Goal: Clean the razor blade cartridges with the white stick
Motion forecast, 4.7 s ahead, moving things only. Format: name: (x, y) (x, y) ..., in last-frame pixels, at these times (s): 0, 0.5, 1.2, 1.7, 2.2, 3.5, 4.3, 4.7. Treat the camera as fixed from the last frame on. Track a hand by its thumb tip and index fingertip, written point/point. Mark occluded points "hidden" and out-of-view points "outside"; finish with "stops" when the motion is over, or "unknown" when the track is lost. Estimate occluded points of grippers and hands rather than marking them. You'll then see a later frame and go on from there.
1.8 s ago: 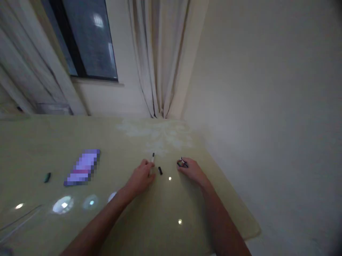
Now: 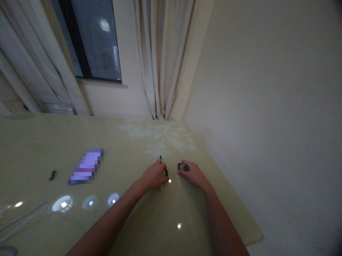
black and silver razor handle: (185, 166) (182, 162) (171, 170) (183, 162) (180, 161) (170, 170) (166, 177) (165, 179)
dark razor blade cartridge: (166, 173) (165, 171) (162, 176) (175, 165) (161, 166) (161, 175) stops
left hand: (166, 178)/(166, 172) (165, 176)/(163, 168) (160, 181)/(161, 173) (168, 176)/(169, 163) (163, 169)/(163, 161) (160, 181)/(161, 168) stops
right hand: (178, 172)/(178, 167) (175, 161)/(173, 165) (160, 174)/(163, 178) (174, 163)/(175, 167) (177, 158)/(172, 164) (161, 174)/(163, 176) (166, 173)/(166, 189) (165, 175)/(167, 191)

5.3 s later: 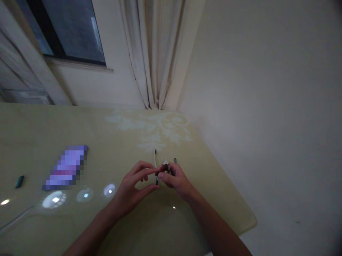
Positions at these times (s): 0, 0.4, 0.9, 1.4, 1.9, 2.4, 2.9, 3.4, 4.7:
black and silver razor handle: (168, 168) (167, 169) (166, 170) (166, 170) (164, 177) (161, 176) (159, 177) stops
dark razor blade cartridge: (158, 179) (158, 180) (158, 181) (157, 180) (150, 167) (153, 171) stops
left hand: (157, 183)/(161, 169) (157, 184)/(162, 170) (157, 183)/(160, 169) (158, 187)/(162, 170) (151, 173)/(152, 161) (154, 178)/(156, 165) (154, 179)/(155, 165) (153, 179)/(157, 166) (153, 183)/(155, 166)
right hand: (157, 175)/(159, 175) (157, 176)/(154, 179) (155, 179)/(152, 179) (156, 177)/(152, 181) (161, 169)/(155, 186) (160, 172)/(159, 189) (159, 173)/(158, 190) (160, 173)/(153, 190) (159, 176)/(158, 191)

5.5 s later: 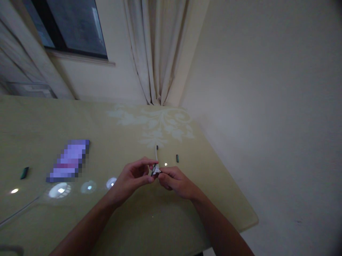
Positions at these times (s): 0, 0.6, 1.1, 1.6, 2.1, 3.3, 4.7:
white stick brush with dark bristles: (157, 156) (157, 156) (157, 156) (157, 156) (157, 156) (158, 164) (153, 164)
black and silver razor handle: (160, 174) (160, 169) (160, 168) (157, 166) (157, 163) (140, 157) (139, 160)
dark razor blade cartridge: (153, 170) (153, 166) (153, 165) (152, 163) (151, 160) (143, 152) (142, 156)
left hand: (156, 178)/(157, 164) (155, 174)/(156, 159) (156, 173)/(155, 159) (156, 170)/(156, 157) (155, 165)/(153, 155) (150, 154)/(151, 152) (143, 157)/(147, 154)
right hand: (159, 175)/(162, 186) (158, 169)/(158, 180) (158, 168)/(160, 179) (155, 166)/(157, 175) (156, 163)/(155, 168) (156, 148)/(151, 159) (157, 162)/(155, 171)

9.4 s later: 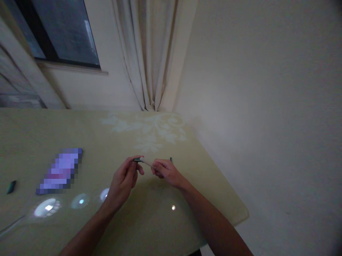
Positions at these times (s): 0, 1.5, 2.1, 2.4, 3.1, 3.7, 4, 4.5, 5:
left hand: (137, 161)/(142, 157) (140, 163)/(141, 158) (139, 164)/(141, 158) (140, 165)/(143, 159) (140, 165)/(144, 158) (138, 163)/(141, 157) (139, 163)/(141, 158) (139, 162)/(142, 157) (141, 162)/(144, 164)

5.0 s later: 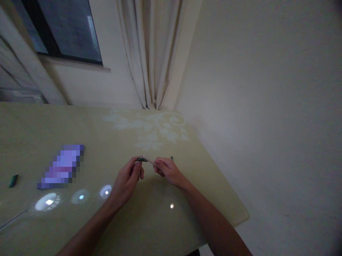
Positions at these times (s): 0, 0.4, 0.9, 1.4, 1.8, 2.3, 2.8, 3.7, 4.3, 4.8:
white stick brush with dark bristles: (154, 165) (154, 165) (152, 166) (178, 150) (174, 152) (180, 145) (166, 166) (167, 161) (166, 162) (161, 158)
black and silver razor handle: (137, 163) (137, 163) (137, 164) (144, 164) (158, 160) (169, 163) (169, 155) (169, 155) (169, 155) hidden
dark razor blade cartridge: (142, 159) (140, 159) (142, 159) (150, 158) (161, 157) (166, 152) stops
dark razor blade cartridge: (172, 159) (172, 159) (172, 159) (172, 159) (174, 159) (179, 151) (164, 165) (154, 164) (152, 165) (144, 163)
left hand: (142, 161)/(145, 162) (142, 162)/(145, 160) (141, 162)/(145, 158) (146, 164)/(149, 155) (161, 161)/(160, 154) (169, 153)/(167, 150) (151, 171)/(151, 161) (150, 173)/(149, 159) (149, 171)/(148, 159) (145, 167)/(144, 158)
right hand: (155, 160)/(156, 172) (154, 160)/(156, 172) (153, 162)/(155, 174) (172, 159)/(173, 156) (170, 164)/(170, 156) (170, 153)/(173, 147) (158, 160)/(156, 166) (148, 172)/(149, 159) (147, 170)/(149, 159) (161, 154)/(151, 163)

